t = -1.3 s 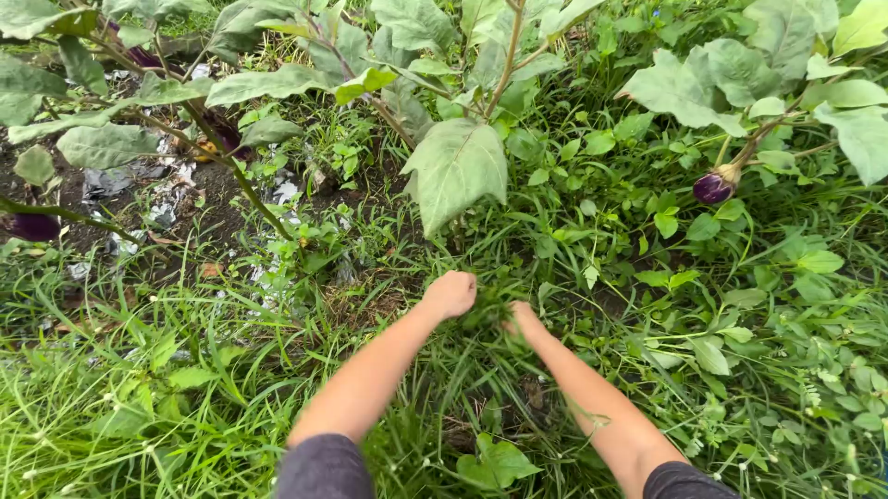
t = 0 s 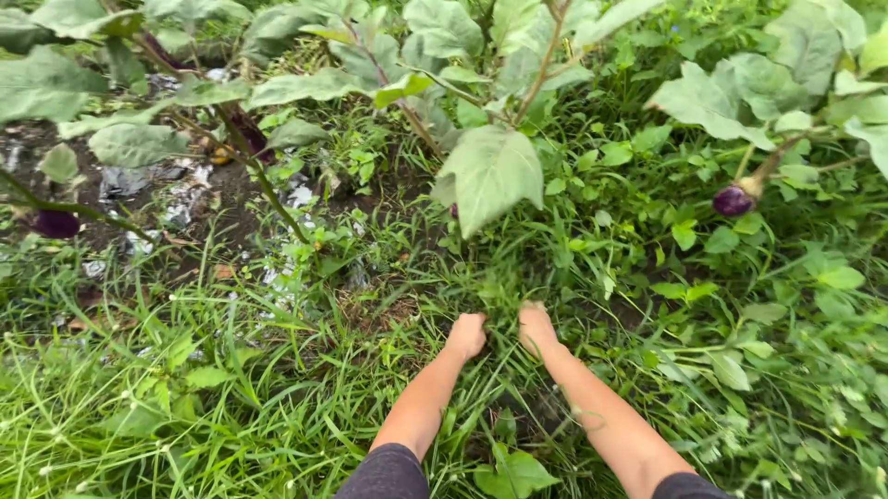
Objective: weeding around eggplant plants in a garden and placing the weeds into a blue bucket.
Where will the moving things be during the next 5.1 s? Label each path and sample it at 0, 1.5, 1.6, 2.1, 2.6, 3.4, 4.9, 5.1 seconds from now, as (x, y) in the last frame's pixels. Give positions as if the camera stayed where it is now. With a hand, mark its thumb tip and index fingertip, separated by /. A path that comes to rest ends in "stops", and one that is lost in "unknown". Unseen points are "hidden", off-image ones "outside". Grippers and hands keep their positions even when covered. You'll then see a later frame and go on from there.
bunch of grass and leafy weeds: (511, 298) (462, 343) (465, 341) (452, 282) (467, 339) (423, 282) (388, 339) (383, 337)
left hand: (481, 330)/(485, 321) (428, 347)/(437, 321) (429, 364)/(439, 324) (435, 296)/(425, 270) (416, 312)/(405, 284) (414, 308)/(416, 301) (331, 310)/(329, 306) (331, 308)/(327, 302)
right hand: (522, 313)/(521, 311) (460, 357)/(459, 365) (462, 348)/(466, 361) (461, 275)/(472, 275) (482, 354)/(464, 328) (433, 295)/(435, 280) (391, 359)/(384, 336) (386, 358)/(382, 336)

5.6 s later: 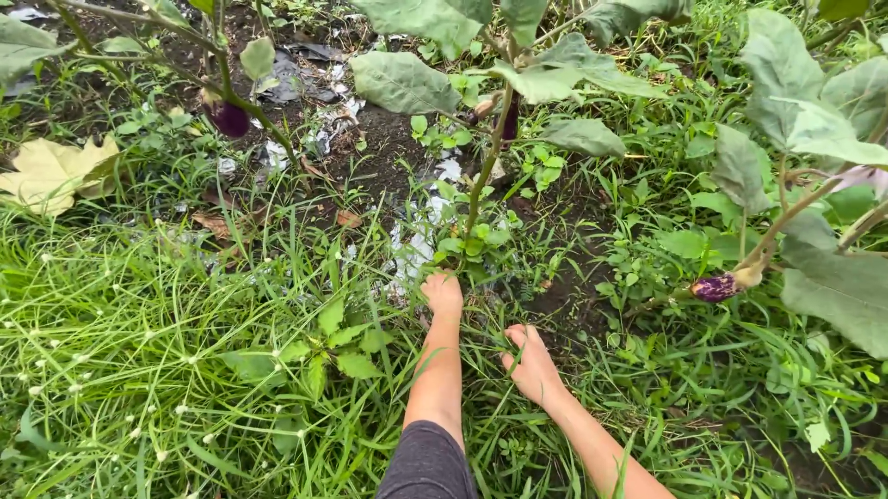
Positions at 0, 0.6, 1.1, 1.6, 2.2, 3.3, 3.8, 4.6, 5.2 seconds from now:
bunch of grass and leafy weeds: (505, 337) (504, 342) (508, 339) (529, 290) (583, 349) (590, 342) (577, 339) (569, 346) (521, 335)
left hand: (447, 275)/(445, 274) (461, 282)/(453, 268) (458, 280)/(456, 281) (508, 316)/(507, 309) (600, 408)/(592, 364) (634, 383)/(611, 343) (453, 345)/(443, 340) (380, 335)/(374, 333) (378, 354)/(378, 361)
right hand: (504, 357)/(504, 337) (502, 361)/(501, 337) (502, 354)/(502, 332) (532, 344)/(547, 308) (577, 370)/(563, 347) (577, 367)/(572, 351) (585, 386)/(596, 361) (566, 389)/(560, 363) (518, 379)/(509, 353)

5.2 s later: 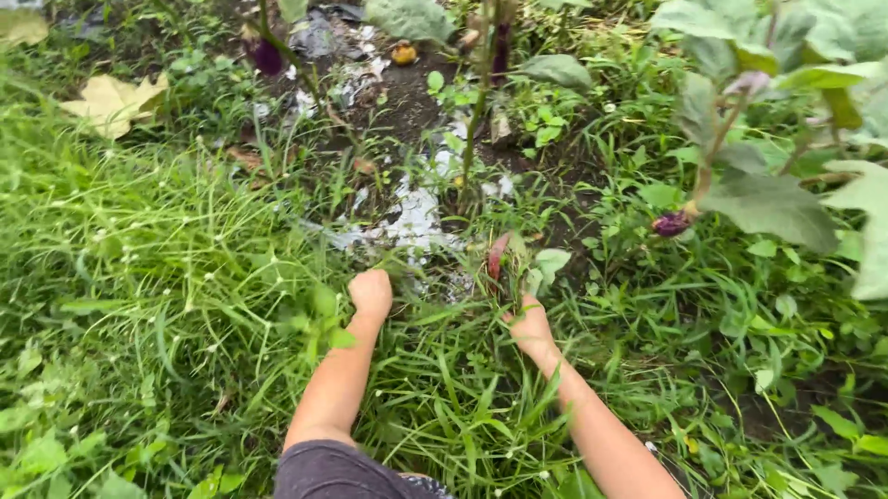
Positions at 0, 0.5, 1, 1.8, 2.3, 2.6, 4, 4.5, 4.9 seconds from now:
bunch of grass and leafy weeds: (516, 274) (410, 268) (390, 276) (521, 266) (514, 282) (542, 287) outside outside outside
left hand: (380, 280)/(380, 285) (379, 279)/(372, 284) (370, 293)/(367, 295) (494, 261)/(492, 258) (466, 314)/(471, 302) (519, 299)/(526, 295) outside outside outside
right hand: (508, 314)/(503, 290) (408, 296)/(410, 272) (385, 315)/(380, 294) (513, 292)/(514, 267) (523, 339)/(521, 312) (552, 309)/(545, 287) unknown

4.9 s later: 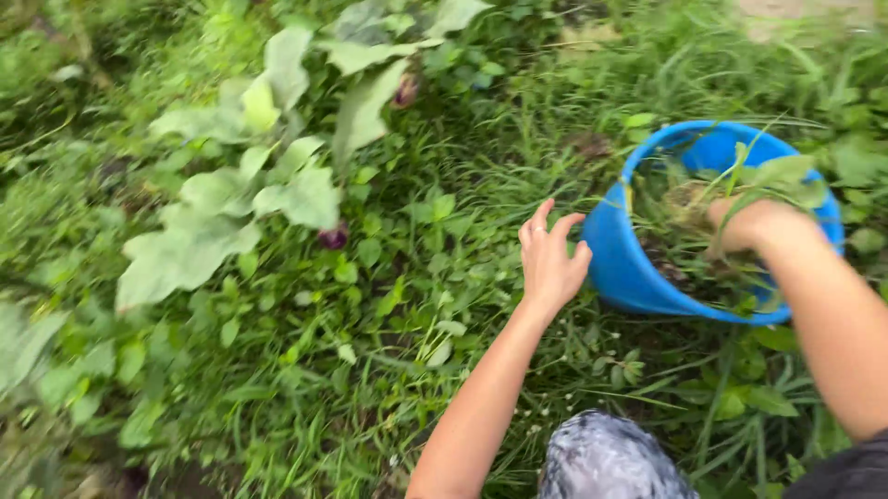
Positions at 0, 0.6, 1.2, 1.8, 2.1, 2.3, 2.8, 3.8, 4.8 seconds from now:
bunch of thin grass weeds: hidden hidden (276, 436) (286, 412) (214, 456) (234, 454) (244, 424) (258, 429) (241, 434)
left hand: (583, 248)/(580, 220) (312, 369)/(305, 350) (237, 491)/(219, 468) (203, 469)/(178, 432) (193, 430)/(160, 423) (194, 431)/(170, 432) (199, 465)/(198, 463) (187, 434)/(183, 443) (235, 452)/(235, 437)
right hand: (715, 252)/(718, 229) (349, 357)/(333, 342) (289, 425)/(263, 410) (290, 420)/(291, 417) (214, 478)/(225, 452) (238, 475)/(247, 442) (234, 455)/(244, 437) (258, 453)/(259, 450) (229, 444)/(225, 446)

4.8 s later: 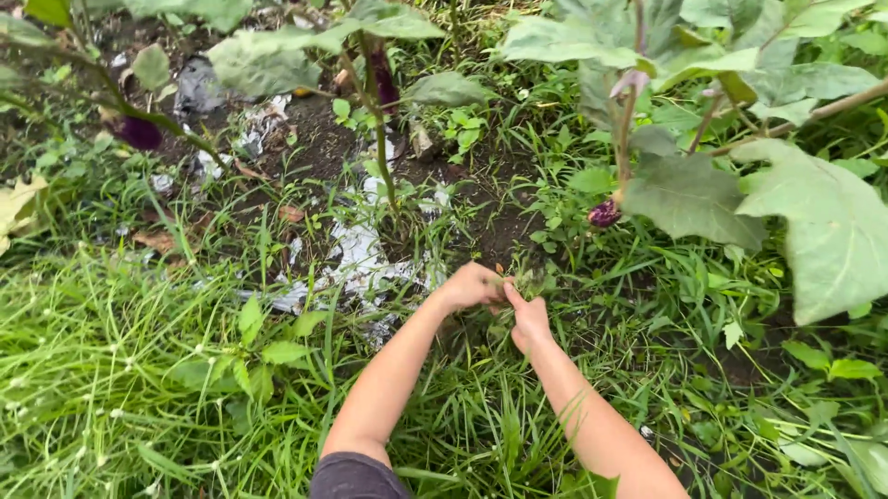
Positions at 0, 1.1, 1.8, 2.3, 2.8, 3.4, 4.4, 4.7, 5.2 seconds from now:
bunch of thin grass weeds: (519, 287) (510, 303) (491, 317) (569, 303) (474, 352) (468, 335) (442, 458) (466, 451) (465, 488)
left hand: (506, 291)/(512, 281) (478, 291)/(447, 290) (487, 327)/(484, 321) (566, 285)/(565, 280) (454, 314)/(453, 298) (459, 314)/(462, 299) (481, 336)/(483, 322) (494, 342)/(500, 330) (484, 365)/(501, 355)
right hand: (510, 283)/(505, 280) (506, 307)/(502, 301) (487, 342)/(490, 286) (549, 301)/(547, 290) (470, 402)/(458, 346) (475, 337)/(471, 334) (459, 460)/(454, 453) (477, 444)/(479, 452) (479, 492)/(497, 492)

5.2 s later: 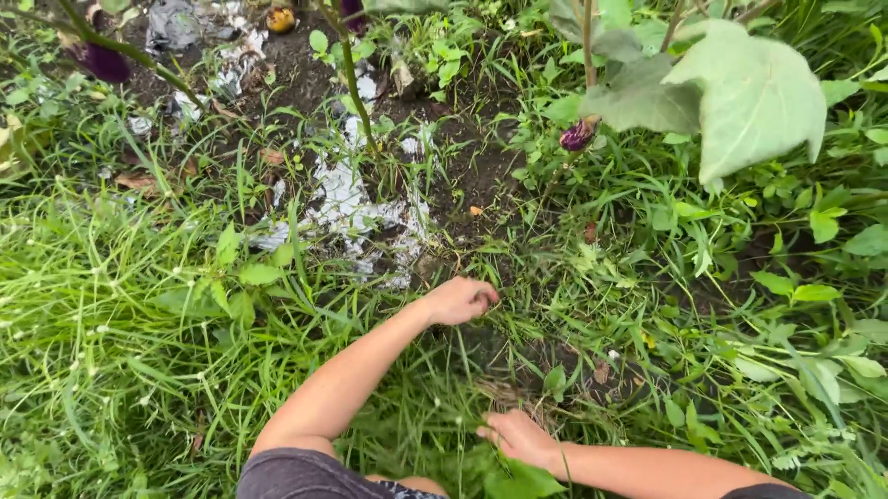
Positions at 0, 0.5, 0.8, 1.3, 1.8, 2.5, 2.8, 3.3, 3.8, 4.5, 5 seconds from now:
bunch of thin grass weeds: (465, 427) (479, 402) (523, 367) (550, 364) (550, 400) (585, 258) (572, 254) (593, 245) hidden hidden hidden
left hand: (482, 310)/(498, 300) (467, 359)/(509, 322) (467, 366)/(506, 325) (534, 326)/(535, 338) (557, 413)/(561, 400) (592, 310)/(595, 230) (573, 278)/(567, 262) (597, 270)/(577, 220) (606, 262)/(571, 199) (604, 277)/(585, 212) (616, 288)/(607, 237)
right hand: (478, 430)/(495, 429) (494, 402)/(507, 415) (520, 386)/(514, 388) (537, 367)/(533, 372) (539, 385)/(552, 407) (604, 285)/(619, 221) (582, 280)/(589, 253) (595, 194)/(617, 161) (576, 167)/(573, 143) (622, 205)/(632, 186) (558, 127)/(557, 119)

